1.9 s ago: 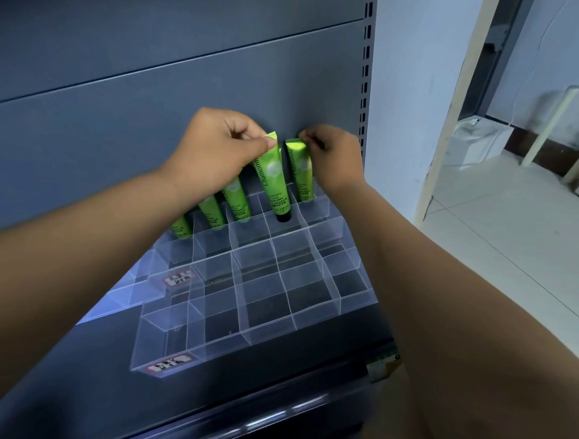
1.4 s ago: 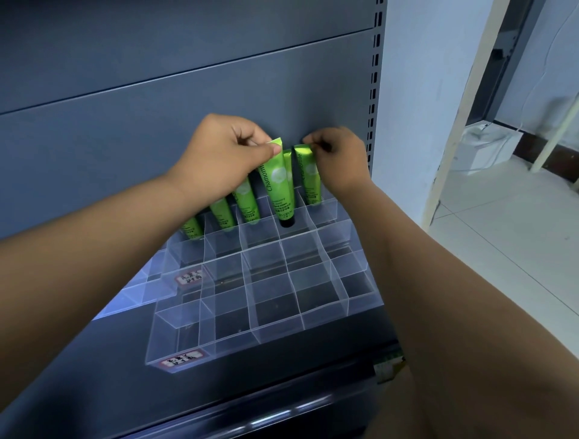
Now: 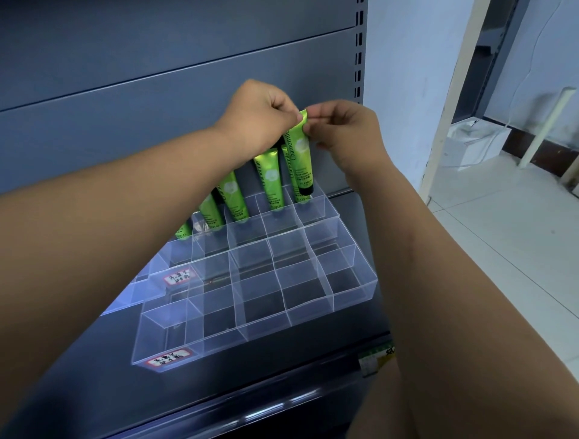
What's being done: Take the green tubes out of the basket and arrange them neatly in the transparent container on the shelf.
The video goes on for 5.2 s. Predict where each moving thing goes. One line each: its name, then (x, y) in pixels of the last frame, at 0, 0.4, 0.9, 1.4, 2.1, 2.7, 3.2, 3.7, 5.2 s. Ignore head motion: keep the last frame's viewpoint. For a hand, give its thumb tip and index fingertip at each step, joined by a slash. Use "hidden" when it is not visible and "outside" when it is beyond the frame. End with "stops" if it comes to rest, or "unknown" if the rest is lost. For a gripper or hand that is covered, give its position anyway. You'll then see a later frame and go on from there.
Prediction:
green tube with black cap: (299, 154) (302, 162) (302, 174) (304, 179) (305, 177) (264, 192) (197, 217) stops
left hand: (297, 116)/(294, 121) (287, 134)/(294, 128) (287, 149)/(296, 146) (283, 155)/(295, 151) (277, 156)/(291, 151) (240, 163)/(244, 146) outside unknown
right hand: (312, 132)/(307, 120) (314, 141)/(312, 130) (315, 156)/(312, 147) (317, 163)/(315, 154) (323, 165)/(316, 154) (284, 152)/(293, 124) outside outside outside

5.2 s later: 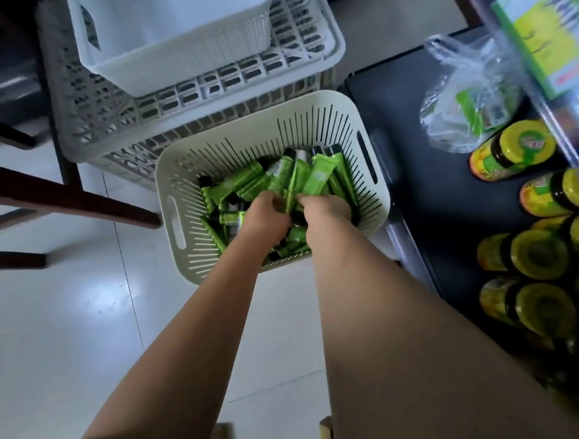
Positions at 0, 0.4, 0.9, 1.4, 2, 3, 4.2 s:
green tube with black cap: (318, 177) (364, 84) hidden hidden hidden hidden hidden
green tube with black cap: (280, 178) (317, 94) hidden hidden hidden hidden hidden
left hand: (288, 220)/(284, 206) (324, 161)/(319, 134) unknown
right hand: (295, 195)/(304, 203) (340, 114)/(345, 106) unknown

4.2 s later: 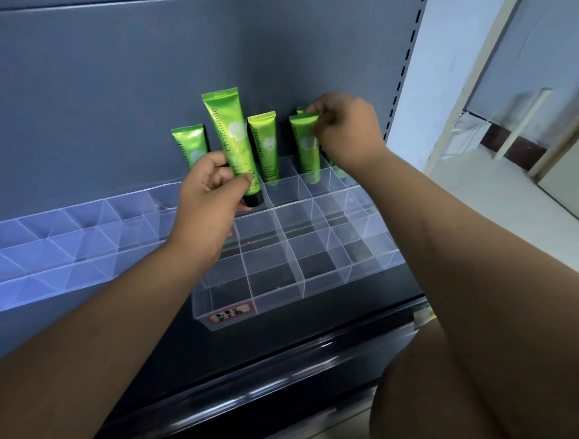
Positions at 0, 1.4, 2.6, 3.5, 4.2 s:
green tube with black cap: (308, 147) (315, 149) hidden (320, 130) (320, 130)
green tube with black cap: (234, 145) (237, 147) (270, 126) (271, 150) (272, 155)
left hand: (246, 173)/(238, 160) (248, 177)/(245, 166) (258, 151)/(264, 137) (257, 175)/(258, 155) (271, 187)/(277, 172)
right hand: (331, 123)/(309, 115) (339, 114)/(324, 107) (278, 136)/(284, 135) (283, 161)/(295, 165) (285, 164)/(292, 162)

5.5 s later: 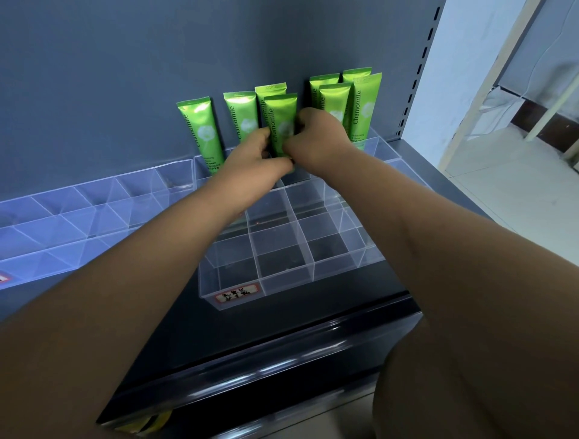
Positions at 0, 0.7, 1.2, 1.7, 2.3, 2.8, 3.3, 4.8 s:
left hand: (291, 167)/(295, 143) (273, 164)/(289, 146) (271, 161)/(277, 139) (269, 160)/(269, 135) (269, 160)/(268, 137) (215, 164)/(199, 139) unknown
right hand: (293, 138)/(298, 138) (300, 135)/(306, 138) (303, 135)/(308, 138) (304, 139)/(308, 141) (312, 140)/(324, 140) (236, 124)/(251, 116) unknown

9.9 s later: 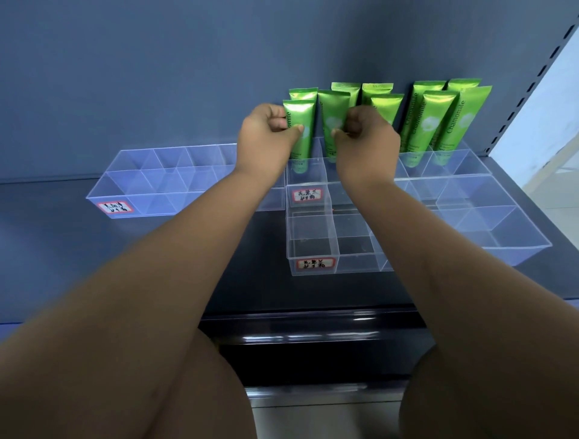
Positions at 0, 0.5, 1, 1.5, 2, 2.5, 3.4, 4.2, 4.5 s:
green tube with black cap: (333, 124) (341, 123) (351, 122) stops
left hand: (298, 128)/(286, 118) (333, 96)/(332, 76) (346, 101)/(351, 98) (343, 99)/(342, 98) (351, 98)/(352, 97) (348, 95)/(353, 94) (349, 94)/(352, 93) (367, 66)/(364, 63) (341, 71)/(352, 76)
right hand: (341, 131)/(344, 120) (351, 133)/(351, 127) (363, 142)/(364, 143) (361, 137)/(356, 136) (361, 141)/(361, 139) (358, 139)/(361, 141) (357, 137)/(363, 140) (359, 138)/(361, 136) (357, 136)/(361, 135)

